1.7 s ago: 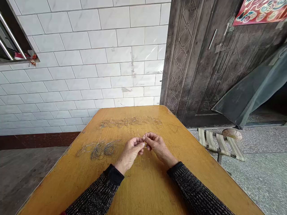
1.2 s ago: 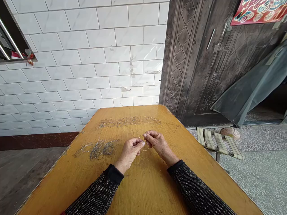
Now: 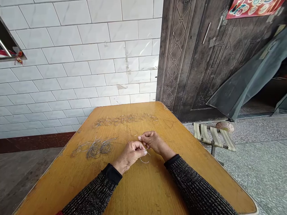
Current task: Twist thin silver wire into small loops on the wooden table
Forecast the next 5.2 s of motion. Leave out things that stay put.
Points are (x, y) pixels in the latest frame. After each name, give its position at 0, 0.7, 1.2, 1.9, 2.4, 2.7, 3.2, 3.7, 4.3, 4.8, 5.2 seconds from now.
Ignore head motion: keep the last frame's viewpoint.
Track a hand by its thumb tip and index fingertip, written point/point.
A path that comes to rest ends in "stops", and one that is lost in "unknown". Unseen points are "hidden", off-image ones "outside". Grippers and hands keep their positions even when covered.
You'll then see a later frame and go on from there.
thin silver wire strand: (143, 152) (136, 142) (134, 133) (134, 134) hidden hidden hidden hidden hidden hidden hidden
thin silver wire loop: hidden hidden hidden hidden hidden hidden hidden (106, 149) (111, 153) (117, 152) (121, 147)
left hand: (147, 152)/(143, 155) (136, 138)/(133, 140) (124, 130)/(125, 129) (111, 126)/(112, 125) (106, 131)/(110, 131) (104, 131)/(108, 130) (114, 142)/(115, 141) (107, 138)/(108, 141) (116, 140)/(116, 142) (120, 142)/(119, 141) (116, 136)/(116, 135)
right hand: (137, 137)/(142, 143) (137, 138)/(140, 142) (143, 131)/(145, 135) (140, 130)/(139, 132) (125, 144)/(125, 146) (128, 140)/(128, 143) (130, 145)/(130, 147) (131, 145)/(131, 147) (131, 143)/(130, 146) (130, 141)/(133, 145) (129, 140)/(133, 144)

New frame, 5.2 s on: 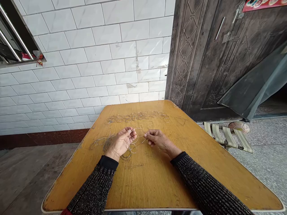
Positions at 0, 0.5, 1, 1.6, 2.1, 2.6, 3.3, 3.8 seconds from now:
thin silver wire loop: (136, 141) (139, 135) (138, 137) (137, 137) (137, 137) (142, 135) (147, 131) (147, 132)
left hand: (131, 131)/(131, 130) (132, 131)/(138, 132) (135, 131)/(138, 131) (135, 131)/(139, 129) (134, 132)/(137, 130) (135, 132)/(138, 132) (140, 135)/(143, 137) (142, 136)/(142, 135)
right hand: (144, 135)/(147, 139) (149, 127)/(151, 133) (142, 134)/(144, 134) (140, 138)/(140, 143) (140, 142)/(141, 146) (147, 135)/(149, 141) (156, 124)/(157, 130) (157, 123)/(158, 128)

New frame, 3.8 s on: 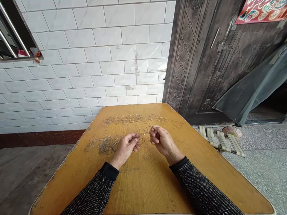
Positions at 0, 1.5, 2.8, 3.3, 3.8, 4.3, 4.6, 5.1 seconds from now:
thin silver wire loop: (144, 134) (144, 150) (145, 143) (142, 137) (147, 142) stops
left hand: (139, 139)/(140, 137) (142, 142)/(143, 139) (140, 139)/(141, 140) (136, 135)/(137, 138) (135, 139)/(139, 133) (141, 143)/(145, 138) stops
right hand: (155, 126)/(156, 131) (148, 139)/(148, 144) (146, 142)/(145, 139) (147, 138)/(147, 145) (151, 135)/(149, 141) (150, 136)/(146, 139) (150, 136)/(147, 140) (154, 133)/(151, 137)

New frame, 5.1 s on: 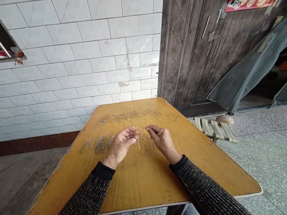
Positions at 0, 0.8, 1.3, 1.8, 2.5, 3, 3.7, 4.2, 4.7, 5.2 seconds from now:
left hand: (136, 140)/(134, 130) (146, 145)/(140, 132) (141, 140)/(139, 134) (135, 138)/(139, 135) (136, 138)/(131, 134) (139, 142)/(138, 139) (146, 148)/(144, 141) (138, 137)/(142, 138) (130, 134)/(132, 134) (136, 136)/(140, 137)
right hand: (148, 128)/(145, 132) (143, 134)/(141, 136) (141, 136)/(139, 139) (147, 130)/(145, 133) (149, 127)/(148, 130) (147, 129)/(145, 131) (146, 131)/(144, 134) (146, 131)/(147, 137) stops

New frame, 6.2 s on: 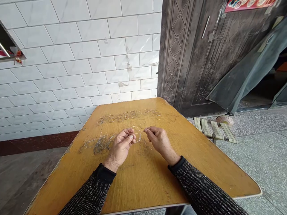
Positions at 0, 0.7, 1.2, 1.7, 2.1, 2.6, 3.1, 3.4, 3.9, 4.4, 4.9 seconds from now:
thin silver wire loop: (138, 134) (135, 130) (132, 133) (138, 136) (147, 145) (155, 141) (153, 140) (155, 137) (157, 139) (153, 136) (154, 142)
left hand: (133, 136)/(133, 132) (114, 129)/(110, 125) (123, 133)/(120, 129) (134, 140)/(135, 139) (148, 145)/(150, 145) (155, 136)/(155, 138) (153, 135)/(152, 136) (151, 135)/(151, 137) (151, 139)/(151, 141) (145, 136)/(148, 137) (147, 138)/(148, 136)
right hand: (146, 129)/(148, 139) (153, 125)/(154, 133) (157, 137)/(156, 140) (166, 130)/(164, 132) (167, 127)/(164, 129) (161, 133)/(157, 127) (156, 139)/(156, 141) (161, 131)/(160, 135) (162, 130)/(161, 133) (160, 134)/(160, 140) (155, 142)/(160, 147)

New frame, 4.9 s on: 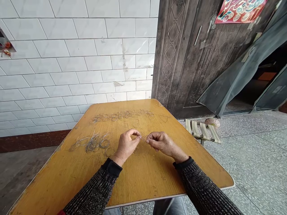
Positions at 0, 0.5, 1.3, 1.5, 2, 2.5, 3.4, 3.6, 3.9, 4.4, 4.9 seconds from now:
thin silver wire loop: (144, 140) (149, 139) (149, 143) (149, 142) (149, 142) (151, 141) (156, 157) stops
left hand: (139, 137)/(140, 135) (138, 134)/(136, 128) (140, 137)/(141, 140) (139, 136)/(141, 139) (143, 139)/(147, 139) (145, 140)/(149, 141) (148, 151)/(155, 154) (129, 137)/(136, 135) (128, 144)/(128, 145) (128, 140)/(127, 140) (126, 134)/(127, 135)
right hand: (146, 140)/(151, 145) (149, 134)/(154, 140) (148, 138)/(152, 144) (149, 136)/(154, 142) (149, 135)/(152, 141) (150, 133)/(152, 140) (166, 134)/(163, 135) (153, 141)/(150, 142) (155, 147)/(152, 148) (137, 145)/(140, 146) (133, 141)/(134, 142)

